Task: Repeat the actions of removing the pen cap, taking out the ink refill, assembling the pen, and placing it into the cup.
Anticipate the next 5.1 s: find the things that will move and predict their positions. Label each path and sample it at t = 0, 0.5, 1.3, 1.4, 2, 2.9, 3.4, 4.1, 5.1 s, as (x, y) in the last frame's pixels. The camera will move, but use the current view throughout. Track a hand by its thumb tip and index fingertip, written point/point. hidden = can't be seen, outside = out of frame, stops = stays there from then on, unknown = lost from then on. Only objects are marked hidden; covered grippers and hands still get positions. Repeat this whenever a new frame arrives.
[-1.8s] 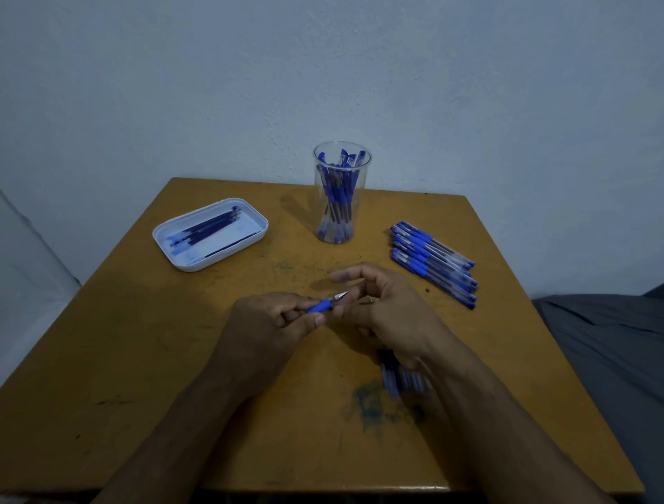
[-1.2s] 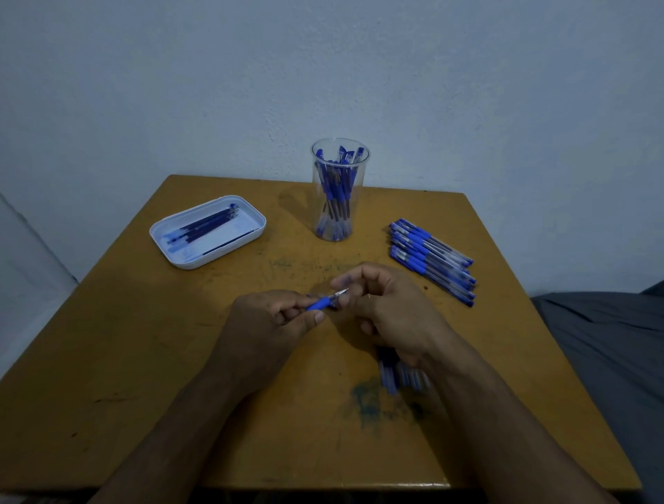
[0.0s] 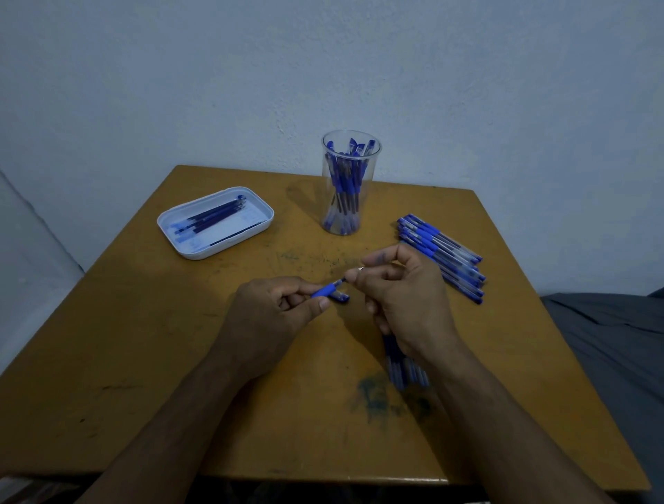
metal pen tip cone: (359, 270) (355, 269) (345, 299) (343, 303) (336, 324) stops
blue ink refill: hidden hidden (340, 274) (341, 275) (343, 272) (349, 263) (413, 308) (427, 337) (423, 340)
left hand: (326, 299)/(328, 289) (325, 299)/(328, 285) (324, 295)/(325, 285) (323, 295)/(326, 284) (324, 294)/(328, 282) (322, 293)/(326, 285) (311, 296)/(316, 289) (319, 300)/(322, 293) (321, 299)/(325, 293)
right hand: (350, 271)/(367, 263) (349, 269)/(359, 267) (329, 315)/(333, 313) (330, 318)/(328, 313) (336, 297)/(337, 290) (361, 260)/(355, 262) (422, 260)/(419, 266) (421, 295)/(422, 307) (431, 346)/(424, 330)

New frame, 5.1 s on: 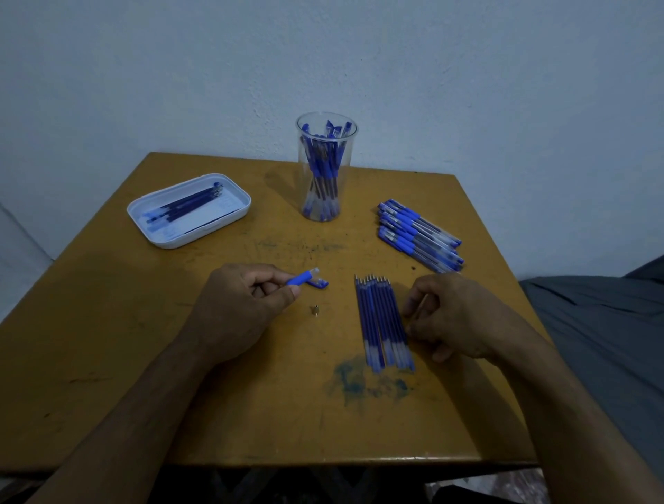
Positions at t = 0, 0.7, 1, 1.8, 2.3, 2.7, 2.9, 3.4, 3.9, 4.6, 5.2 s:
blue-grip pen barrel: (299, 280) (143, 214) (60, 211) (67, 205) (173, 206) (280, 244) (301, 257) (314, 260) (312, 260) (304, 252) (306, 264)
metal pen tip cone: (314, 310) (314, 310) (314, 310) (314, 310) (314, 310) (314, 310) (314, 310) (314, 310) (314, 310) (314, 310) (341, 246)
blue ink refill: hidden hidden hidden (190, 226) (241, 222) (344, 186) (377, 204) (384, 211) (383, 215) (319, 237) (326, 249)
left hand: (296, 285)/(300, 279) (147, 216)/(154, 223) (64, 216)/(74, 224) (65, 209)/(78, 215) (175, 212)/(177, 218) (281, 253)/(285, 249) (300, 266)/(305, 261) (312, 269)/(318, 262) (309, 269)/(314, 258) (301, 261)/(304, 252) (301, 271)/(305, 269)
right hand: (409, 328)/(402, 313) (222, 248)/(219, 246) (201, 223)/(188, 214) (191, 221)/(182, 219) (241, 198)/(220, 204) (331, 216)/(322, 213) (356, 218)/(351, 224) (361, 221)/(354, 226) (358, 226)/(350, 229) (332, 253)/(332, 255) (342, 246)/(336, 245)

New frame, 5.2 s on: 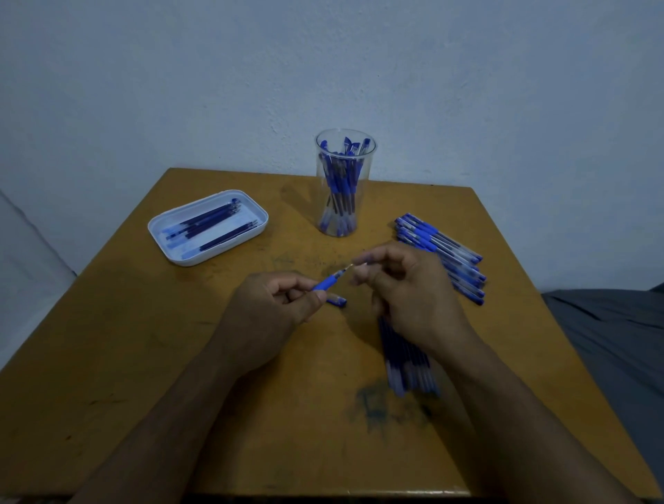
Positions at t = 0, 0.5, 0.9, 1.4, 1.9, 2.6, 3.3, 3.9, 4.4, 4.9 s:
blue-grip pen barrel: (326, 284) (330, 290) (331, 289) (333, 289) (333, 289) (334, 291) (304, 261) (320, 269) (332, 275) (341, 277)
blue pen cap: (336, 300) (336, 300) (336, 300) (336, 300) (336, 300) (336, 300) (323, 298) (371, 259) (380, 251) (369, 259)
metal pen tip cone: (361, 265) (359, 269) (354, 277) (356, 276) (354, 276) (355, 281) (320, 244) (339, 254) (356, 259) hidden
left hand: (321, 290)/(325, 288) (327, 299)/(332, 290) (327, 299)/(333, 290) (329, 301)/(335, 289) (330, 298)/(336, 284) (329, 303)/(337, 283) (300, 269)/(300, 251) (313, 280)/(317, 261) (326, 284)/(328, 256) (334, 287)/(336, 260)
right hand: (362, 265)/(356, 264) (365, 265)/(359, 262) (357, 275)/(352, 274) (357, 275)/(353, 280) (360, 256)/(360, 286) (355, 279)/(355, 284) (330, 295)/(332, 286) (366, 255)/(376, 240) (383, 248)/(389, 235) (366, 261)/(374, 246)

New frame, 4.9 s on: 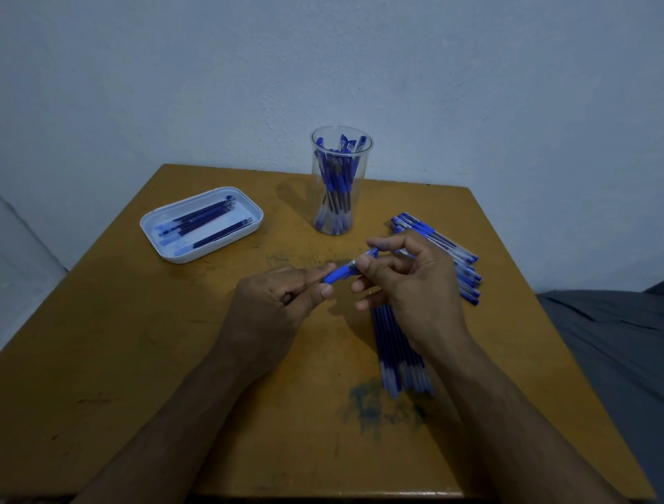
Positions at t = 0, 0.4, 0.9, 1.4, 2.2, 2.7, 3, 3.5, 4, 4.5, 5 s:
blue-grip pen barrel: (335, 275) (335, 276) (353, 264) (402, 71) (339, 177) hidden hidden hidden hidden hidden hidden
blue pen cap: (364, 258) (363, 261) (381, 242) (445, 17) hidden hidden hidden hidden hidden hidden hidden
blue-grip pen barrel: (438, 271) (438, 271) (438, 271) (438, 271) hidden hidden hidden hidden (309, 323) (314, 303) (312, 305)
blue pen cap: hidden hidden hidden hidden hidden hidden hidden (392, 241) (340, 267) (335, 285) (332, 291)
left hand: (329, 285)/(331, 258) (326, 285)/(330, 262) (317, 284)/(322, 246) (321, 271)/(314, 241) (316, 270)/(311, 242) (316, 271)/(312, 245) (317, 271)/(311, 245) (319, 271)/(313, 242) (323, 286)/(336, 277) (318, 308)/(322, 317) (313, 309)/(320, 327)
right hand: (361, 259)/(369, 244) (361, 262)/(367, 248) (372, 244)/(383, 225) (436, 29)/outside (351, 141)/(352, 145) (409, 247)/(404, 239) (415, 255)/(409, 255) (393, 250)/(399, 244) (325, 276)/(326, 269) (326, 287)/(323, 290) (326, 292)/(326, 296)

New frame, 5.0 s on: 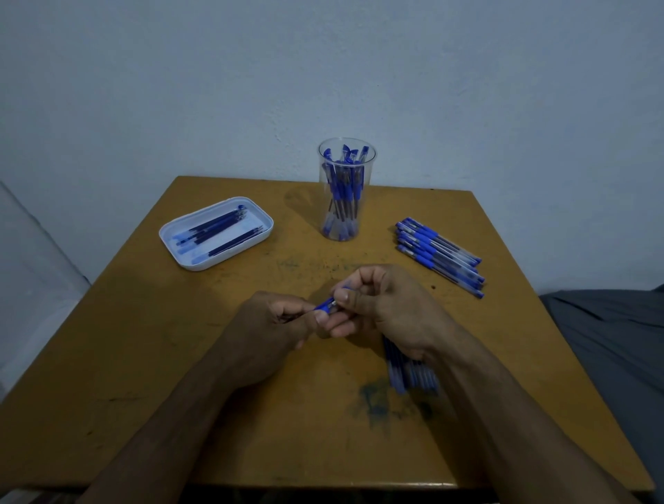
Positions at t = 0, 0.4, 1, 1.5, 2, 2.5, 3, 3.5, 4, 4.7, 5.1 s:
blue-grip pen barrel: (323, 309) (313, 298) (308, 295) (319, 303) (321, 305) (321, 304) (319, 300) (312, 291) (317, 294) stops
blue pen cap: (341, 295) (358, 263) (328, 298) (335, 305) stops
metal pen tip cone: hidden (327, 286) (324, 281) (337, 291) (340, 295) (337, 293) (347, 280) (333, 320) stops
blue ink refill: hidden hidden hidden hidden hidden hidden hidden (328, 277) (334, 280) (375, 267) (421, 305)
left hand: (323, 312)/(330, 329) (314, 296)/(326, 300) (306, 294)/(315, 300) (323, 314)/(329, 295) (323, 314)/(330, 301) (322, 313)/(328, 301) (318, 308)/(324, 297) (310, 296)/(313, 293) (315, 299)/(318, 299) stops
right hand: (335, 296)/(335, 300) (360, 260)/(357, 263) (328, 307)/(323, 282) (339, 265)/(343, 302) (334, 302)/(330, 282) (337, 283)/(345, 298) (347, 279)/(344, 281) (330, 318)/(330, 313) (332, 321)/(333, 305) (403, 242)/(397, 245) (413, 272)/(411, 285)

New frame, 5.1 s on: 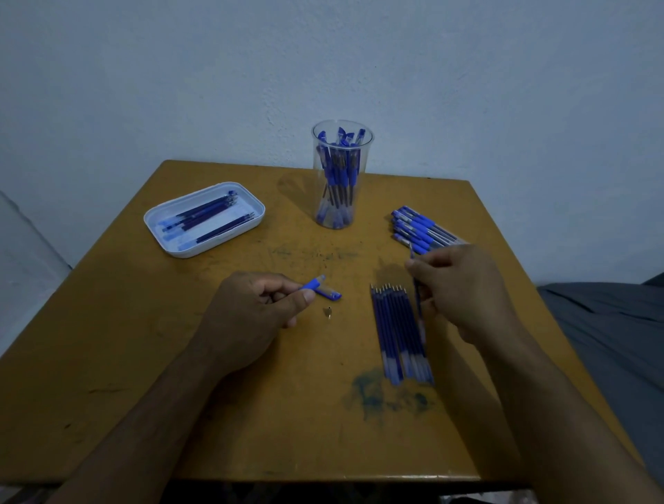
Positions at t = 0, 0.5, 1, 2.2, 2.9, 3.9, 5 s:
blue-grip pen barrel: (310, 286) (314, 287) (314, 287) (100, 225) (110, 221) (238, 230) (324, 276)
blue ink refill: (418, 294) (426, 332) (422, 337) hidden hidden (399, 330) hidden
blue ink refill: hidden hidden hidden (208, 239) (209, 238) (295, 206) (376, 241)
left hand: (309, 288)/(310, 292) (313, 290)/(314, 292) (315, 289)/(315, 292) (100, 227)/(110, 231) (113, 222)/(112, 225) (236, 236)/(246, 236) (321, 283)/(329, 274)
right hand: (410, 260)/(407, 273) (414, 288)/(415, 296) (417, 297)/(415, 300) (208, 231)/(202, 228) (212, 233)/(204, 230) (277, 214)/(266, 207) (351, 251)/(344, 250)

